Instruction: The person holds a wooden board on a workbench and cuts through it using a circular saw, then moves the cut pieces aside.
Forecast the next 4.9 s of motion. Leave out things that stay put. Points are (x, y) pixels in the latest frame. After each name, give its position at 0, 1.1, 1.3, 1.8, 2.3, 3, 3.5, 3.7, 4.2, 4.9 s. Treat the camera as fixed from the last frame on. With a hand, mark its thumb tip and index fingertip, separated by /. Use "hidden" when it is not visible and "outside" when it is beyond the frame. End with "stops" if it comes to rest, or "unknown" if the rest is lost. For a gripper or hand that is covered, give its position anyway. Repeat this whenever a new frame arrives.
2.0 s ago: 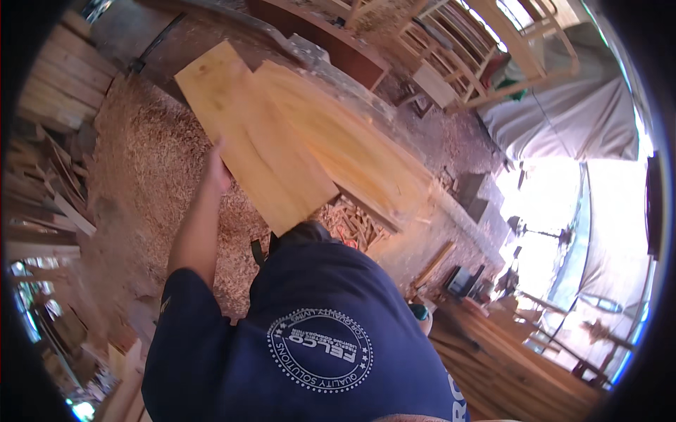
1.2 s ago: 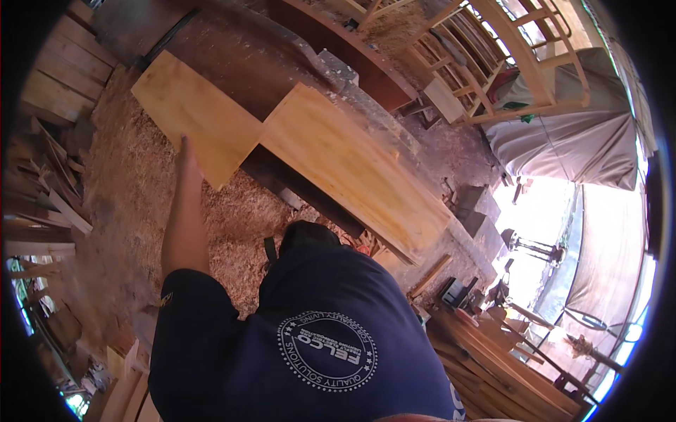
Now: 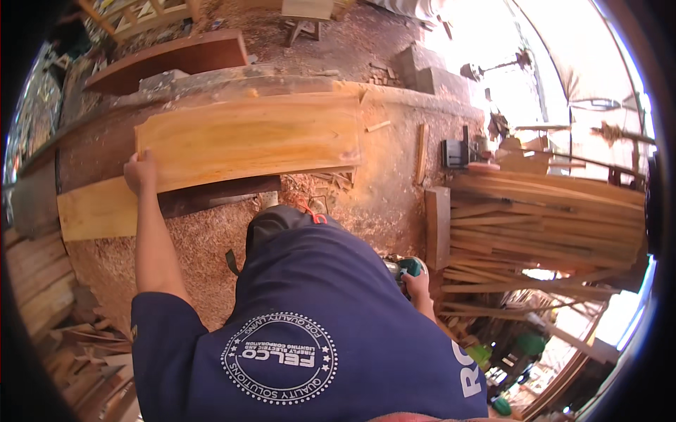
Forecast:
teal circular saw: (402, 270) (414, 192) (411, 192) (409, 190) (409, 189) (406, 187) (405, 183) (405, 181) (405, 175) (404, 165)
light wooden board: (251, 137) (298, 133) (292, 134) stops
left hand: (148, 147)/(139, 153) (199, 121)/(185, 113) stops
right hand: (403, 275)/(406, 272) (413, 207)/(415, 201) (413, 209)/(415, 203) (412, 209)/(415, 203) (413, 208)/(416, 201) (409, 209)/(413, 202) (408, 208)/(410, 202) (407, 205)/(411, 201) (407, 200)/(411, 195) (407, 188)/(410, 185)

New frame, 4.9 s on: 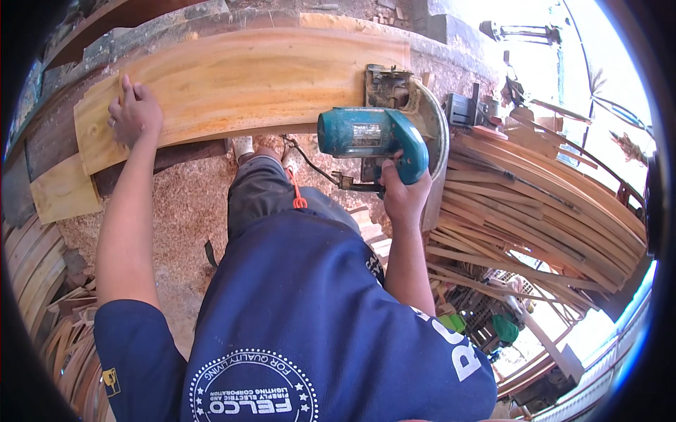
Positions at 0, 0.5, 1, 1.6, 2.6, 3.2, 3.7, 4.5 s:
teal circular saw: (389, 130) (390, 117) (389, 108) (389, 103) (388, 88) (388, 114) (391, 101) (390, 78)
right hand: (388, 163)/(393, 158) (388, 151)/(394, 146) (389, 140)/(396, 135) (389, 135)/(398, 124) (389, 121)/(398, 109) (387, 149)/(396, 141) (390, 135)/(398, 128) (391, 109)/(398, 95)

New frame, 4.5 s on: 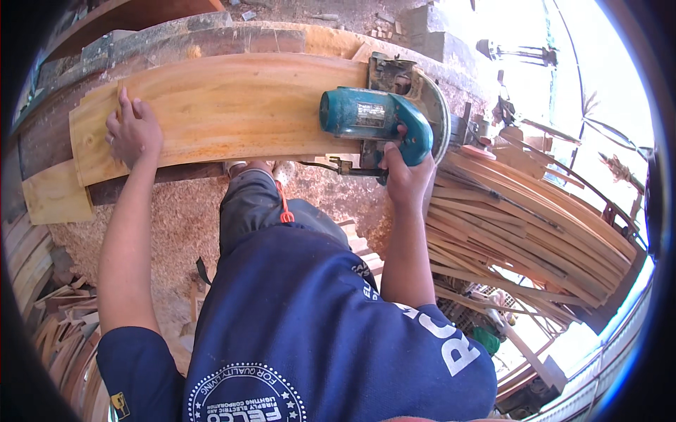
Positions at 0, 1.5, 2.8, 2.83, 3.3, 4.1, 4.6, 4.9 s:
teal circular saw: (391, 114) (387, 86) (378, 247) (378, 248) (391, 214) (392, 203) (394, 233) (396, 242)
light wooden board: (241, 109) (231, 104) (248, 123) (250, 126) (254, 159) (153, 164) (251, 112) (254, 102)
left hand: (139, 99)/(123, 88) (137, 104)/(123, 93) (157, 158)/(133, 146) (159, 164)/(134, 154) (196, 209)/(190, 200) (201, 203)/(210, 195) (365, 186)/(360, 192) (200, 89)/(189, 82)
right hand: (389, 145)/(397, 130) (385, 106)/(393, 94) (381, 250)/(382, 245) (381, 249)/(381, 245) (393, 218)/(393, 210) (398, 207)/(396, 199) (399, 238)/(400, 235) (397, 246)/(399, 242)

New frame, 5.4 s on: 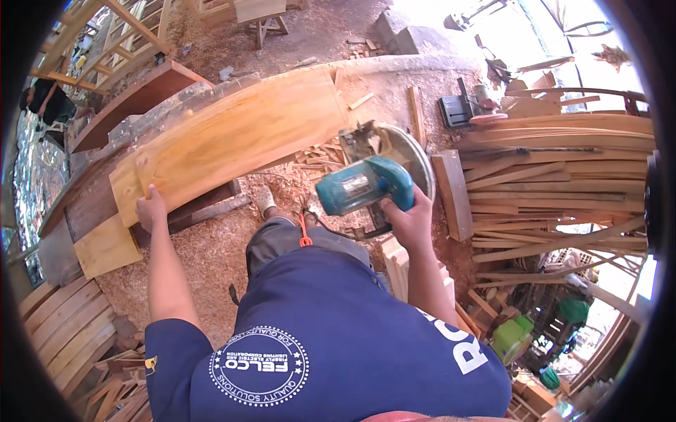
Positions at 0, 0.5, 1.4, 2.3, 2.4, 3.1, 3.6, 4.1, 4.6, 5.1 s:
teal circular saw: (378, 179) (350, 174) (348, 171) (348, 169) (348, 170) (346, 168) (343, 164) (340, 158) (337, 150) (335, 144)
left hand: (153, 184)/(143, 196) (149, 170)/(140, 181) (150, 170)/(140, 177) (150, 170)/(139, 177) (150, 169)/(139, 177) (150, 170)/(139, 178) stops
right hand: (386, 200)/(388, 190) (359, 199)/(361, 187) (357, 199)/(361, 189) (357, 199)/(359, 184) (357, 199)/(359, 185) (355, 198)/(359, 190) (354, 196)/(358, 187) (351, 190)/(355, 181) (347, 180)/(351, 172) (346, 173)/(349, 166)

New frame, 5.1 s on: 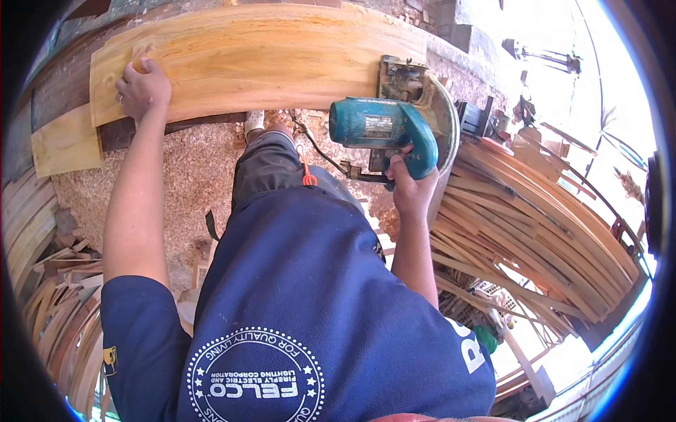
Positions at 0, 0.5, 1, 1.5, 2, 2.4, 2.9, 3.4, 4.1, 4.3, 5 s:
teal circular saw: (399, 121) (400, 114) (401, 100) (402, 99) (401, 88) (404, 77) (405, 72) (405, 66) (407, 56) (409, 54) (414, 195)
left hand: (146, 59)/(128, 66) (147, 59)/(128, 66) (147, 61)/(128, 67) (146, 62)/(128, 68) (145, 63)/(128, 70) (147, 64)/(129, 69) (147, 64)/(130, 69) (148, 64)/(130, 70) (149, 64)/(131, 70) (150, 62)/(132, 68) (312, 144)/(308, 137)
right hand: (396, 157)/(402, 152) (398, 149)/(405, 142) (399, 135)/(407, 122) (401, 130)/(406, 123) (401, 118)/(407, 112) (401, 111)/(410, 97) (403, 105)/(410, 95) (404, 99)/(412, 84) (408, 88)/(415, 72) (408, 83)/(414, 68) (411, 214)/(415, 203)

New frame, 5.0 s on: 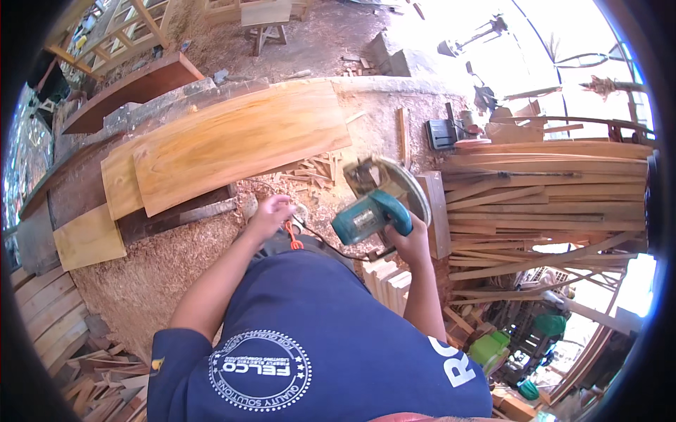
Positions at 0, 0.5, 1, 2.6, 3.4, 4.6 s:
teal circular saw: (384, 209) (407, 284) (414, 246) hidden (387, 258) (347, 171)
light wooden board: (243, 143) (232, 148) (157, 195) (93, 233) (89, 237) (89, 237)
light wooden board: (120, 181) (120, 181) (120, 181) (120, 181) (212, 141) (242, 132)
left hand: (286, 201)/(284, 199) (304, 149)/(319, 156) (179, 230)/(191, 214) (110, 248)/(112, 265) (144, 175)/(128, 185) (166, 141)/(142, 142)
right hand: (388, 226)/(390, 217) (397, 290)/(396, 283) (399, 254)/(397, 247) (377, 213)/(373, 206) (383, 265)/(384, 264) (352, 193)/(356, 184)

